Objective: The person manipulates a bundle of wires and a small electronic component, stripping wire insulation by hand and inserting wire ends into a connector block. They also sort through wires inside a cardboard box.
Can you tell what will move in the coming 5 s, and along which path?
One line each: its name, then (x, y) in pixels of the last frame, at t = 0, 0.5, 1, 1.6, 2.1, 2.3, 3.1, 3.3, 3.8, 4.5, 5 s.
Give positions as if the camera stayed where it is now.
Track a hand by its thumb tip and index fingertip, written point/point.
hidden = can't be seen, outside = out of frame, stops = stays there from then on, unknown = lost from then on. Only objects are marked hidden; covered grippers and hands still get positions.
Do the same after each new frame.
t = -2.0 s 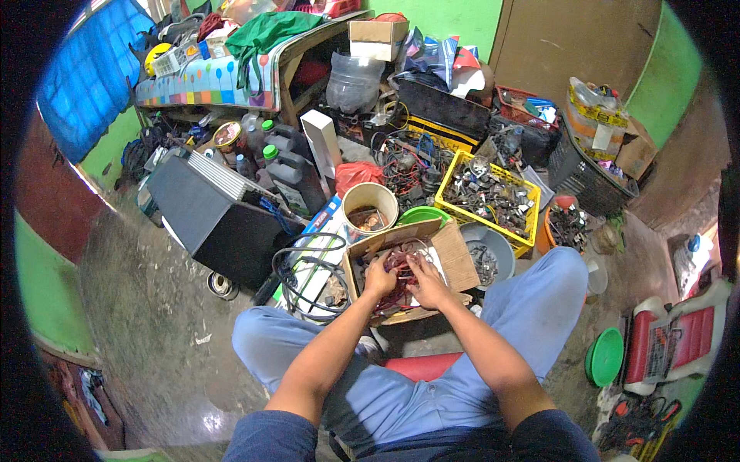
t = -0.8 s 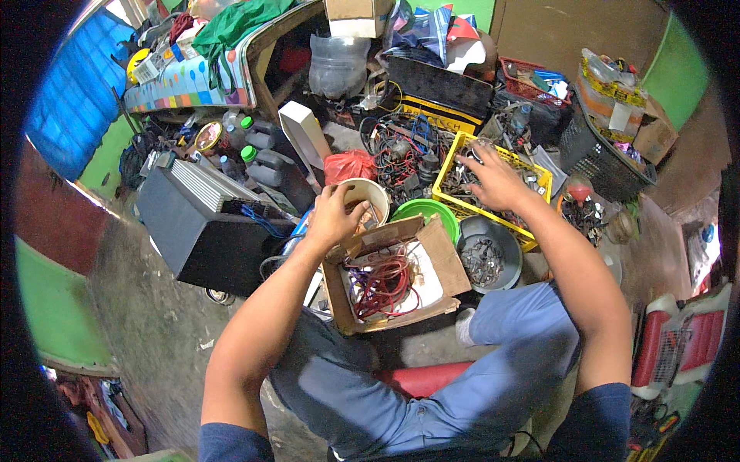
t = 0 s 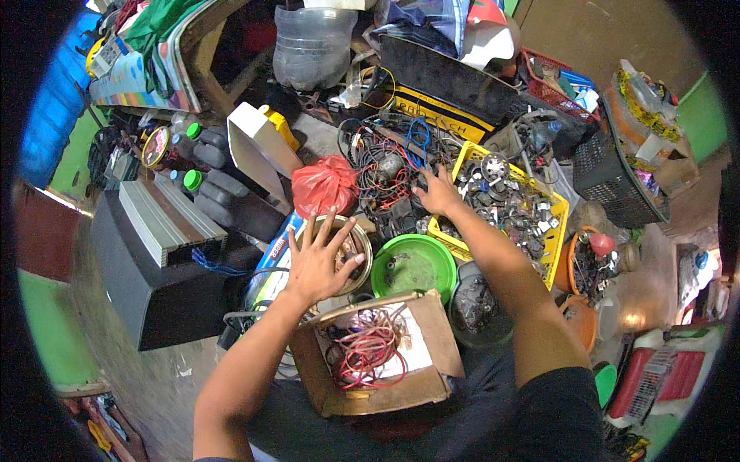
blue wire: (416, 143) (419, 138) (423, 135) (428, 262) (420, 238) (418, 236) (426, 291) (444, 300) (447, 334) (388, 342) (414, 328)
right hand: (415, 189)/(424, 168) (432, 151)/(434, 143) (529, 29)/(513, 7) (676, 173)/(676, 130) (591, 185)/(586, 160) (569, 206)/(563, 172) (449, 265)/(449, 251) (482, 274)/(477, 252) (484, 334)/(499, 311) (372, 380)/(376, 350) (613, 300)/(627, 302)

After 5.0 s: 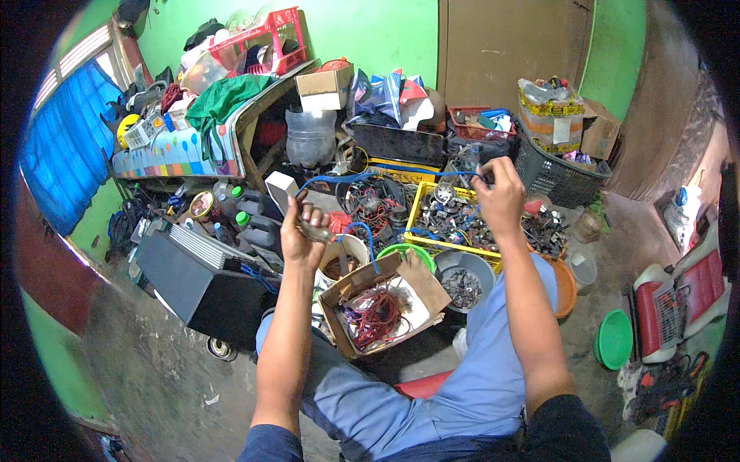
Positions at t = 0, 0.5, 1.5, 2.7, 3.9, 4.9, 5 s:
blue wire: (370, 177) (386, 185) (383, 193) (407, 253) (411, 233) (407, 244) (403, 244)
left hand: (287, 198)/(305, 191) (260, 199)/(277, 195) (341, 201)/(359, 219) (400, 242)/(400, 238) (390, 227)/(394, 230) (379, 224)/(385, 219) (384, 225)/(387, 222)
right hand: (477, 177)/(485, 173) (496, 182)/(504, 190) (439, 179)/(421, 201) (409, 257)/(412, 251) (438, 202)/(436, 195) (416, 234)/(414, 229) (412, 240)/(410, 233)

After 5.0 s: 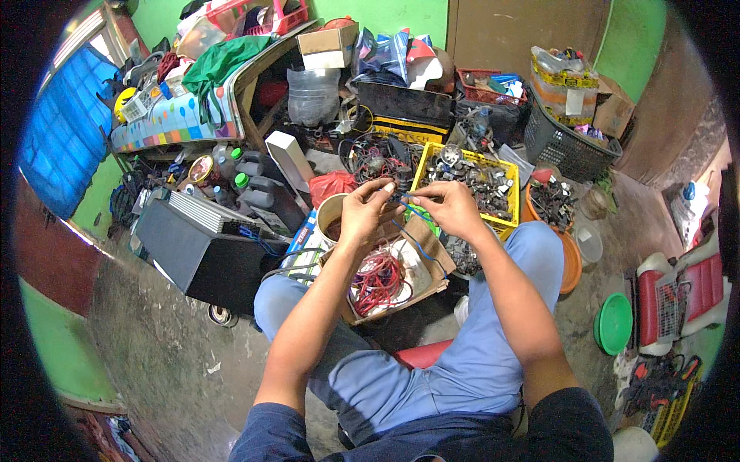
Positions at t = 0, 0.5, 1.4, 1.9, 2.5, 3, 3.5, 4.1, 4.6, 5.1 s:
blue wire: (408, 206) (403, 198) (400, 190) (405, 191) (405, 188) (398, 180) (395, 184) (394, 193) (394, 195) (387, 205)
left hand: (388, 185)/(391, 182) (382, 186)/(386, 181) (378, 185)/(382, 181) (392, 193)/(389, 191) (387, 181)/(395, 179) (377, 175)/(389, 165) (383, 186)/(390, 167) (389, 194)/(396, 173) (392, 187)/(395, 175) (386, 182)/(384, 183)
right hand: (417, 202)/(416, 194) (414, 207)/(407, 186) (424, 196)/(414, 179) (431, 196)/(421, 182) (426, 193)/(424, 183) (416, 194)/(412, 191) (410, 200)/(405, 199) (409, 208)/(403, 208) (404, 209)/(401, 206) (396, 213)/(395, 214)

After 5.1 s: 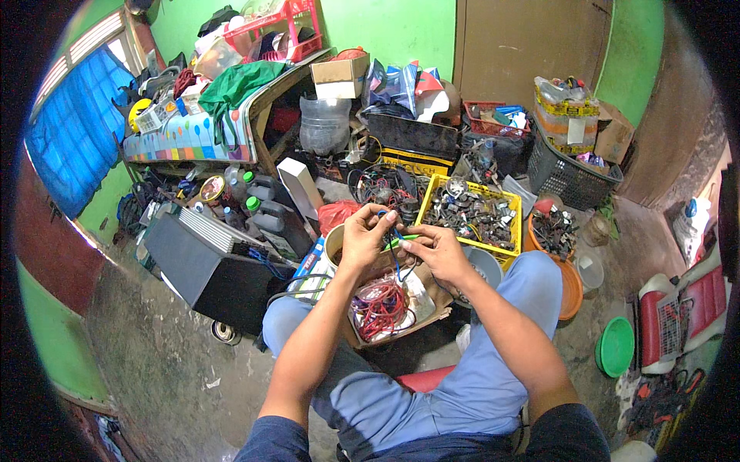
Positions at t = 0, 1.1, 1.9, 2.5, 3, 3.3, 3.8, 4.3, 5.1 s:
blue wire: (394, 234) (431, 217) (446, 212) (454, 212) (410, 228) (405, 240) (416, 233) (414, 232) (433, 209)
left hand: (394, 213)/(392, 214) (413, 230)/(413, 227) (428, 241)/(430, 248) (422, 250)/(414, 254) (389, 216)/(392, 214) (399, 227)/(393, 236) (413, 239)/(405, 229) (412, 238)/(404, 233) (415, 226)/(417, 221)
right hand: (403, 243)/(401, 243) (432, 214)/(424, 215) (451, 206)/(441, 208) (454, 200)/(445, 205) (426, 233)/(422, 226) (421, 247)/(415, 239) (431, 237)/(428, 228) (432, 237)/(425, 228) (445, 213)/(442, 205)

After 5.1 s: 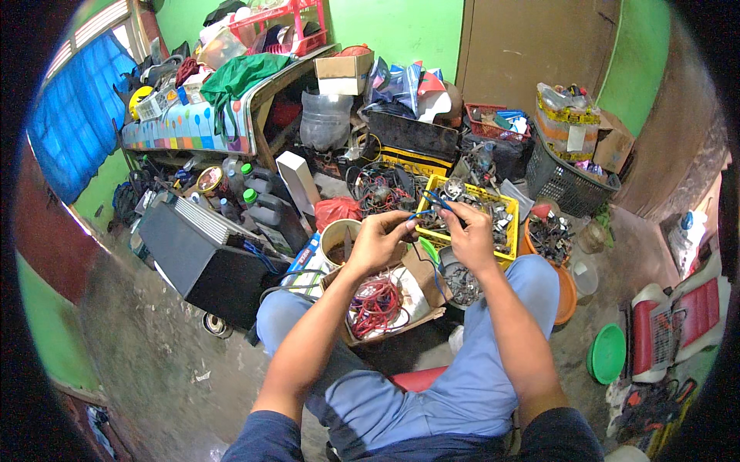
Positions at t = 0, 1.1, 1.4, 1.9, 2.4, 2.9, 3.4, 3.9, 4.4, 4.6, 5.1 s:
blue wire: (434, 208) (407, 223) (407, 229) (417, 225) (458, 212) (475, 204) (420, 228) (411, 242) (418, 239) (414, 238) (412, 239)
left hand: (415, 224)/(416, 219) (395, 216)/(397, 210) (408, 226)/(405, 215) (401, 210)/(400, 197) (436, 251)/(432, 256) (421, 242)/(417, 236) (394, 244)/(391, 229) (395, 250)/(409, 224) (409, 243)/(414, 214) (421, 242)/(423, 223) (406, 226)/(402, 225)
right hand: (445, 213)/(442, 205) (411, 236)/(417, 237) (416, 243)/(420, 237) (413, 228)/(414, 238) (462, 193)/(456, 203) (474, 189)/(466, 205) (421, 230)/(425, 231) (411, 255)/(414, 243) (429, 249)/(424, 243) (426, 253)/(423, 242) (413, 251)/(416, 228)

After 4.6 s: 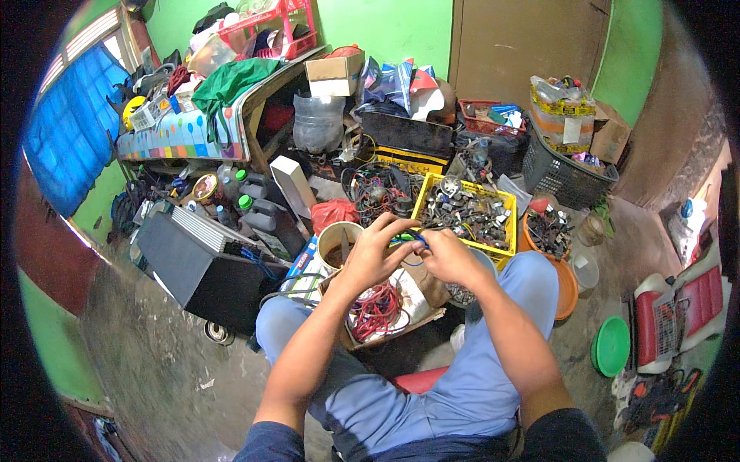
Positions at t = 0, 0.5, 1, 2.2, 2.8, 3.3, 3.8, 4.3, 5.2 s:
blue wire: (409, 239) (407, 241) (428, 210) (405, 215) (401, 230) (402, 238) (391, 232) (397, 223) (491, 178)
left hand: (415, 244)/(417, 224) (401, 228)/(397, 227) (407, 226)/(410, 222) (385, 211)/(396, 206) (396, 223)/(402, 208) (386, 216)/(405, 209) (396, 220)/(403, 217) (381, 212)/(388, 205) (431, 250)/(419, 267)
right hand: (422, 254)/(419, 242) (409, 252)/(410, 229) (436, 211)/(438, 214) (417, 223)/(420, 231) (407, 240)/(410, 238) (401, 258)/(405, 242) (405, 256)/(401, 252) (399, 242)/(402, 245) (491, 178)/(482, 189)

